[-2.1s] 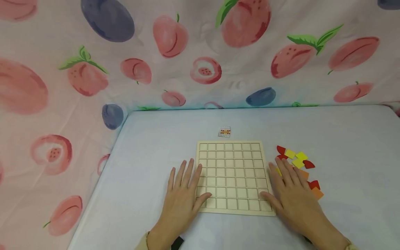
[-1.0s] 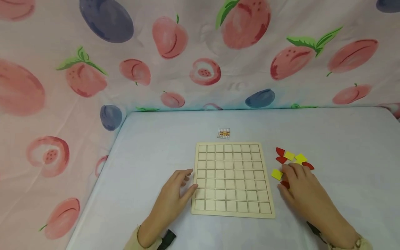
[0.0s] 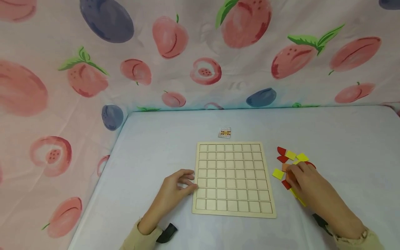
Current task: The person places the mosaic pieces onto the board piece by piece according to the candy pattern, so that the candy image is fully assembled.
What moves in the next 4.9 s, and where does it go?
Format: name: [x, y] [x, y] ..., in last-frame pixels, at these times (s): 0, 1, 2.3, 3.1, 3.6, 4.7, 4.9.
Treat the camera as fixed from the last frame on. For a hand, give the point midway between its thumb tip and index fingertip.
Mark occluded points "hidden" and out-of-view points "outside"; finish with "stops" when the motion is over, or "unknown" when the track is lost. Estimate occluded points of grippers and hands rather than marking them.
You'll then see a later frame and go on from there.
yellow square tile: [278, 174] [278, 174] [277, 174] [262, 174] stops
right hand: [287, 178] [283, 176] [276, 176] [263, 174] [260, 174] [268, 164] [272, 160]

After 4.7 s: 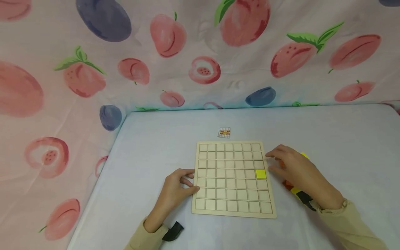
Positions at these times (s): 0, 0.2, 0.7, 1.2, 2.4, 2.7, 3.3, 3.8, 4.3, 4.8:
red quarter-circle tile: [281, 150] [281, 150] [281, 150] [282, 147] [278, 148] [274, 149] [262, 162] [260, 165] stops
right hand: [268, 163] [272, 159] [275, 152] [279, 149] [276, 152] [272, 151] [262, 160] [259, 164] [258, 164] [268, 157]

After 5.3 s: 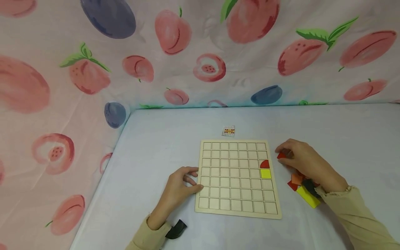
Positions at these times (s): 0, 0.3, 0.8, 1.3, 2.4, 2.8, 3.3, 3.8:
red quarter-circle tile: [282, 156] [282, 155] [281, 155] [272, 156] [256, 161] [253, 161] stops
right hand: [277, 158] [278, 158] [276, 159] [270, 158] [255, 161] [252, 162] stops

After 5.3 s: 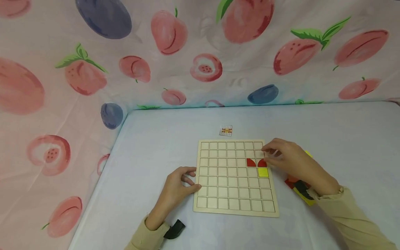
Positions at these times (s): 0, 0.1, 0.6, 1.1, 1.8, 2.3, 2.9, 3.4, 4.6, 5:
orange square tile: hidden hidden hidden [287, 164] [286, 164] [274, 163] [259, 165] [252, 170] stops
right hand: [264, 157] [267, 156] [277, 159] [282, 163] [282, 165] [273, 163] [255, 166] [249, 169] [252, 169] [263, 165]

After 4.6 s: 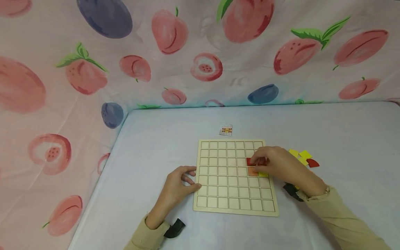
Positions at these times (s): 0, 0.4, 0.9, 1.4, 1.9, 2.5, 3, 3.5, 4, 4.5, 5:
red quarter-circle tile: [312, 163] [312, 163] [312, 163] [312, 163] [312, 163] [312, 163] [312, 163] [312, 163] [313, 162] [312, 161] [302, 160]
right hand: [252, 168] [263, 164] [276, 161] [285, 159] [290, 159] [292, 157] [296, 158] [303, 161] [308, 163] [308, 165] [301, 164]

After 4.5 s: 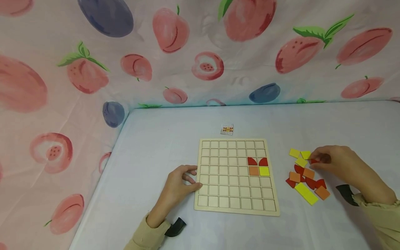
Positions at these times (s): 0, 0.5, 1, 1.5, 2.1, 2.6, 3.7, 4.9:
red quarter-circle tile: [314, 160] [304, 159] [293, 162] [286, 162] [275, 166] [267, 175] [265, 181] [265, 180]
right hand: [310, 165] [302, 164] [292, 165] [283, 165] [275, 169] [269, 178] [265, 185] [265, 184]

